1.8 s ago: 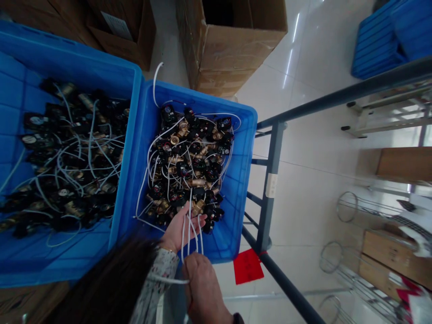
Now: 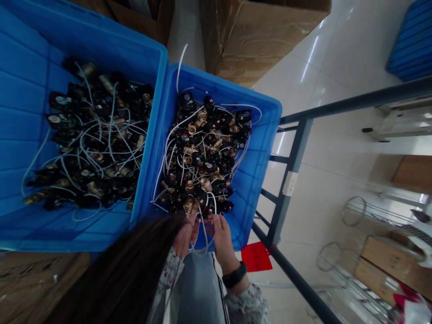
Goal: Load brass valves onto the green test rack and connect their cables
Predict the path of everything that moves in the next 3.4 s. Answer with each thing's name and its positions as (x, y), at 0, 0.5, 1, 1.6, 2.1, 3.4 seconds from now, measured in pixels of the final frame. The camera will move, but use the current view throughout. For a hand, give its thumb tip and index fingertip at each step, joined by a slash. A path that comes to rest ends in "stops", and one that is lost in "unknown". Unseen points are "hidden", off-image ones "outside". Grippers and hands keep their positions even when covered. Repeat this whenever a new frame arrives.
bunch of brass valves with white cables: (200, 200) (194, 203) (198, 191) (196, 209) (183, 205) (201, 194)
right hand: (216, 216)/(210, 219) (215, 212)/(213, 220) (212, 247)/(212, 263) (222, 180)/(220, 177) (231, 177)/(227, 184) (227, 207)/(223, 211)

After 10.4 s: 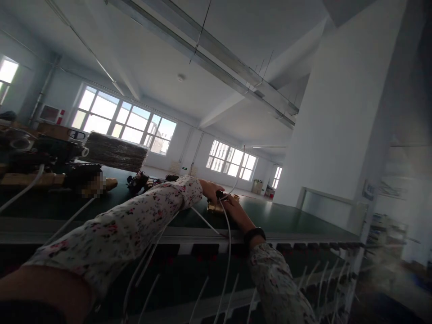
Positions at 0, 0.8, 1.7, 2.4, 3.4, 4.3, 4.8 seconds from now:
bunch of brass valves with white cables: (143, 184) (143, 184) (143, 184) (143, 184) (164, 191) hidden hidden
brass valve with black actuator: (217, 202) (230, 202) (216, 157) (231, 204) hidden hidden hidden
brass valve with black actuator: hidden hidden hidden hidden (180, 191) (204, 197) (198, 196)
brass valve with black actuator: hidden hidden hidden hidden (155, 191) (162, 196) (167, 195)
left hand: (213, 200)/(222, 192) (227, 199)/(239, 195) (217, 159)/(211, 155) (209, 196)/(212, 178) (150, 188)/(154, 186) (153, 203)/(163, 198) (159, 204)/(162, 198)
right hand: (223, 200)/(220, 200) (232, 195)/(228, 196) (246, 218)/(241, 217) (232, 195)/(230, 194) (178, 179)/(181, 188) (208, 193)/(204, 195) (167, 189)/(170, 178)

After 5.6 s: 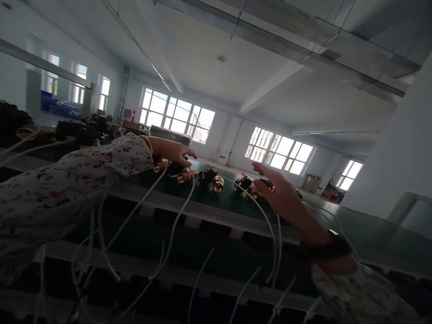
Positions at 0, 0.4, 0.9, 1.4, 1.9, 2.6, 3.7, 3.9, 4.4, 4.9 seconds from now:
white valve cable: hidden (174, 257) (227, 284) outside outside outside outside outside outside outside
left hand: (194, 167)/(199, 161) (192, 187)/(200, 190) (234, 231)/(229, 240) (246, 311)/outside outside outside outside outside outside outside
right hand: (255, 182)/(252, 166) (203, 285)/(205, 293) (192, 298)/(198, 267) outside unknown

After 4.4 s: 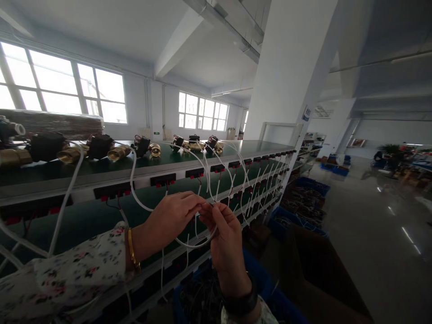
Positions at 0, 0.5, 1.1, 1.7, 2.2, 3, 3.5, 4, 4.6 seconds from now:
white valve cable: (179, 241) (182, 233) (183, 233) (183, 233) (185, 234) (186, 233) (182, 236) (184, 235) (185, 234)
white test lead with connector: (201, 206) (199, 204) (196, 209) (196, 211) (195, 211) (196, 213) (198, 215) stops
left hand: (199, 208)/(205, 206) (198, 203)/(200, 208) (195, 207)/(197, 210) (195, 210)/(198, 214) (197, 212)/(198, 215) (199, 211)/(197, 214) (195, 219)/(197, 221) stops
right hand: (216, 206)/(213, 210) (209, 208)/(208, 213) (204, 209)/(203, 212) (203, 212)/(203, 216) (202, 216)/(203, 218) (219, 206)/(213, 208) (204, 215)/(204, 216) (199, 221)/(198, 224) (202, 220)/(200, 224)

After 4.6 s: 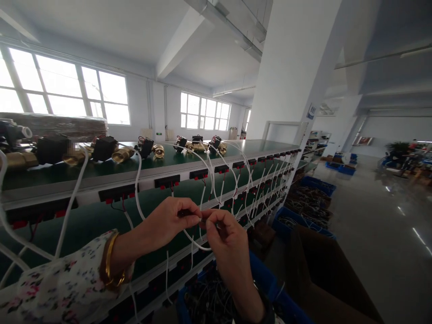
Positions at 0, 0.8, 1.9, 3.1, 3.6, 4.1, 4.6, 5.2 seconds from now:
brass valve with black actuator: (149, 148) (149, 148) (149, 148) (156, 141) (156, 148) stops
white valve cable: (190, 237) (190, 241) (189, 243) (145, 226) (145, 226) hidden hidden hidden
white valve cable: hidden hidden hidden (211, 175) (223, 208) (227, 213) (233, 221) (224, 207)
white test lead with connector: (200, 219) (200, 219) (199, 220) (167, 241) stops
white test lead with connector: hidden hidden hidden (202, 200) (215, 198) (242, 186) (252, 180) (251, 187)
left hand: (200, 221)/(201, 224) (205, 218)/(204, 223) (204, 219)/(203, 222) (167, 153)/(167, 147) (211, 168)/(210, 170) (244, 186)/(248, 189) (258, 182)/(253, 184) (257, 187)/(256, 189)
right hand: (208, 224)/(206, 228) (215, 222)/(214, 226) (212, 223)/(212, 227) (195, 204)/(200, 199) (244, 253)/(237, 255) unknown

